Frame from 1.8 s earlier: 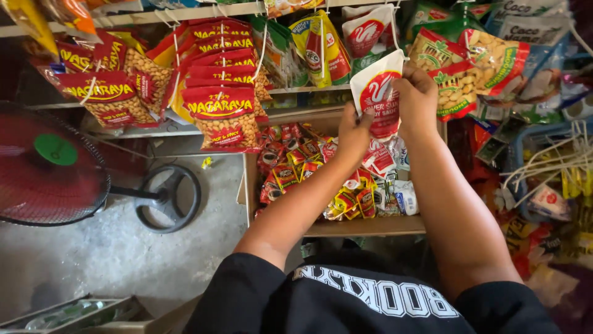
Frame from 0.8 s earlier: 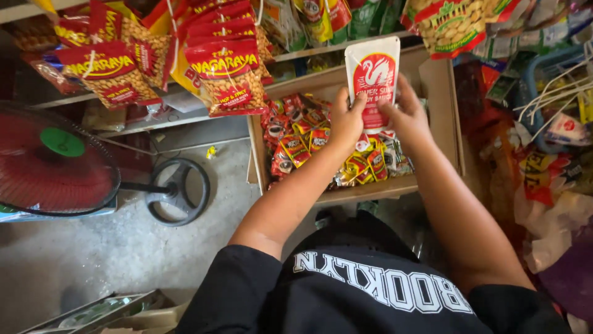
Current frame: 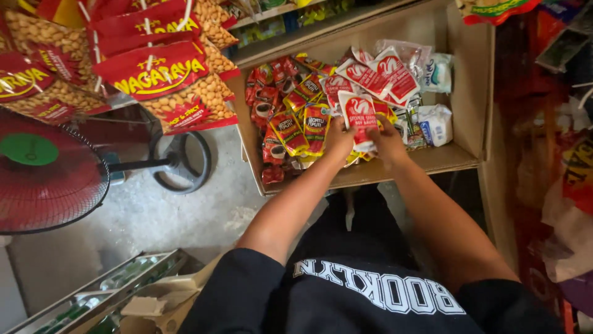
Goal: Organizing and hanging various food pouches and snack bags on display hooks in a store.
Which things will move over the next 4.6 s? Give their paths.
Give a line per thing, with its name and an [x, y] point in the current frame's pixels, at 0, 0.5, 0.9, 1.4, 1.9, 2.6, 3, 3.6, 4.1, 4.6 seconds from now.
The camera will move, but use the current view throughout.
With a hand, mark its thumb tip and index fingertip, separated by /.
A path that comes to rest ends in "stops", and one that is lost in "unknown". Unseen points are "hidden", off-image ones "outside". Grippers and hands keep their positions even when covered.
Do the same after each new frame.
red and white soy sauce pouch: hidden hidden hidden outside outside outside outside [370, 45] [362, 114] [348, 129]
left hand: [357, 126]/[353, 120] [356, 120]/[352, 111] [361, 39]/[353, 24] outside outside outside [382, 12]/outside [361, 53]/[357, 30] [357, 121]/[359, 108] [347, 139]/[346, 131]
right hand: [368, 130]/[375, 115] [359, 118]/[363, 105] [376, 41]/[373, 33] outside outside outside outside [413, 11]/[410, 16] [388, 92]/[389, 91] [353, 141]/[362, 119]

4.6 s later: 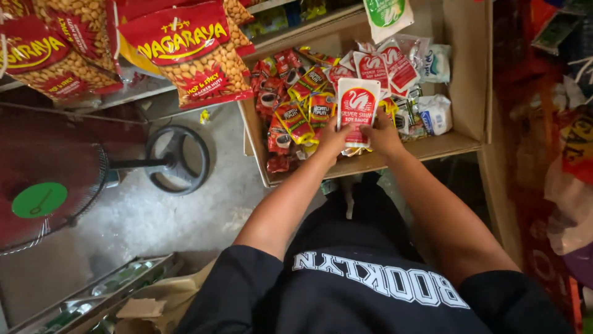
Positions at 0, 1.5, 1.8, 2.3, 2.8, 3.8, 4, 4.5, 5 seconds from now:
red and white soy sauce pouch: [357, 111] [361, 87] stops
red and white soy sauce pouch: hidden outside outside outside outside [377, 12] [363, 59] [346, 111] [333, 89]
left hand: [355, 123]/[352, 116] outside outside outside outside [362, 19]/[358, 10] [351, 62]/[345, 63] [339, 108]/[337, 104] [330, 93]/[324, 80]
right hand: [360, 126]/[367, 104] outside outside outside outside [385, 18]/outside [362, 86]/[366, 61] [349, 130]/[351, 112] [345, 110]/[352, 91]

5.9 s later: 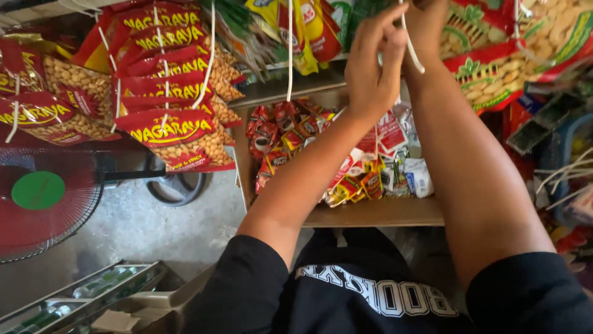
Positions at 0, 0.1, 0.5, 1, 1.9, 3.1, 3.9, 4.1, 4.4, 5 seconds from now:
red and white soy sauce pouch: hidden hidden [367, 16] [375, 35] [400, 56] [339, 170] [330, 198] [316, 183] stops
white wire display hook: [408, 39] [411, 27] [424, 1] [386, 24] [342, 72] [351, 200] [333, 193] [368, 210] [454, 227] outside
left hand: [400, 37]/[395, 17] [411, 45]/[403, 14] [454, 67]/[421, 21] [403, 67]/[402, 44] [387, 17]/outside [329, 176]/[334, 169] [330, 203]/[337, 198] [358, 223]/[370, 220] [409, 233]/[427, 232] [544, 193]/[575, 191]
right hand: outside outside outside [400, 20]/[394, 16] [401, 1]/[393, 11] [366, 177]/[362, 182] [336, 185]/[331, 183] [363, 192]/[351, 190] [435, 212]/[424, 205] outside

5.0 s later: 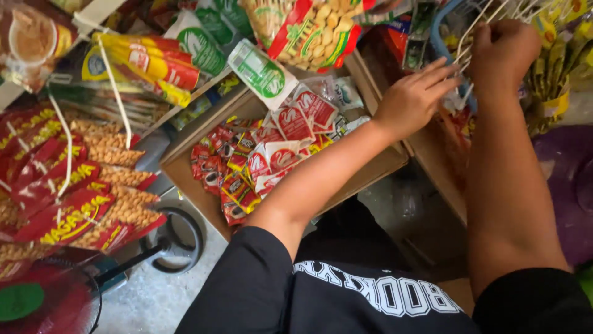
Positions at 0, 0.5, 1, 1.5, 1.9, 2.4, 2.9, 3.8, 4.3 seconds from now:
Jolly mushrooms pouch: [317, 35] [317, 35] [317, 35] [334, 35] [339, 38] [346, 106] [337, 166] [330, 171] [330, 171]
Jolly mushrooms pouch: [269, 19] [269, 19] [269, 19] [269, 19] [269, 19] [269, 19] [269, 19] [269, 19] [279, 62]
left hand: [436, 96]/[458, 80] [444, 74]/[457, 49] [355, 55]/[361, 39] [300, 43]/[289, 26] [291, 50]/[280, 36] [298, 149]/[290, 125] [317, 193]/[315, 184] [285, 110]/[274, 97] [262, 56]/[250, 49]
right hand: [484, 34]/[485, 40] [487, 18]/[499, 28] [389, 11]/[398, 21] [327, 20]/[329, 6] [325, 25]/[328, 20] [336, 124]/[338, 122] [333, 187]/[335, 171] [327, 107]/[323, 97] [302, 44]/[301, 38]

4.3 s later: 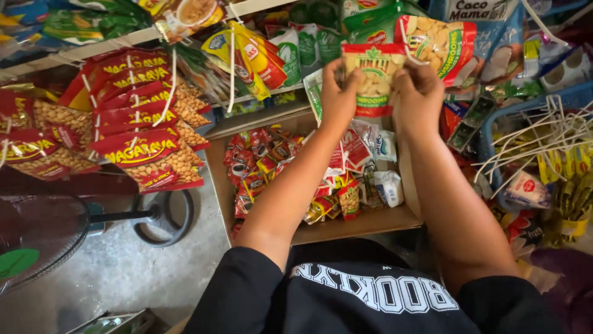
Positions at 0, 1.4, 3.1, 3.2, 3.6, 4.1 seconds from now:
Jolly mushrooms pouch: [372, 79] [345, 171] [354, 173] stops
white wire display hook: [406, 46] hidden hidden hidden hidden [350, 47]
left hand: [357, 70]/[347, 62] [333, 167]/[335, 165] unknown
right hand: [398, 72]/[399, 67] [361, 162]/[361, 157] outside outside outside [371, 22]/[374, 35]

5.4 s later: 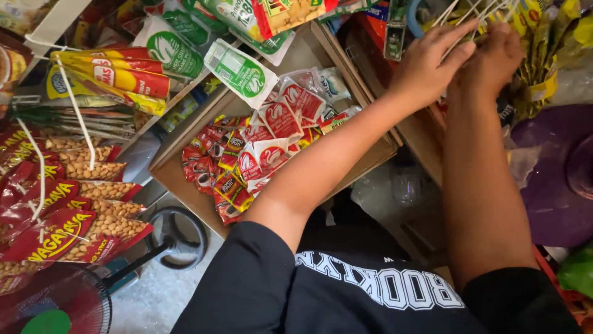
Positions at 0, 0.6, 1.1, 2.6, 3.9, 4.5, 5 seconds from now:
white wire display hook: [477, 23] [460, 27] hidden hidden hidden hidden hidden
Jolly mushrooms pouch: [292, 13] [292, 13] outside [296, 86] [313, 154] stops
green pineapple tidbits pouch: [236, 15] [236, 15] [236, 15] hidden hidden [271, 10] [268, 5]
left hand: [470, 45]/[474, 21] [417, 50]/[422, 44] outside [284, 56]/[284, 43] [296, 106]/[295, 100] [273, 32]/[254, 25] [272, 20]/[268, 15]
right hand: [502, 25]/[490, 27] [443, 65]/[466, 41] outside [318, 36]/[321, 33] [319, 90]/[318, 96] [311, 7]/[321, 3] [324, 5]/[318, 5]

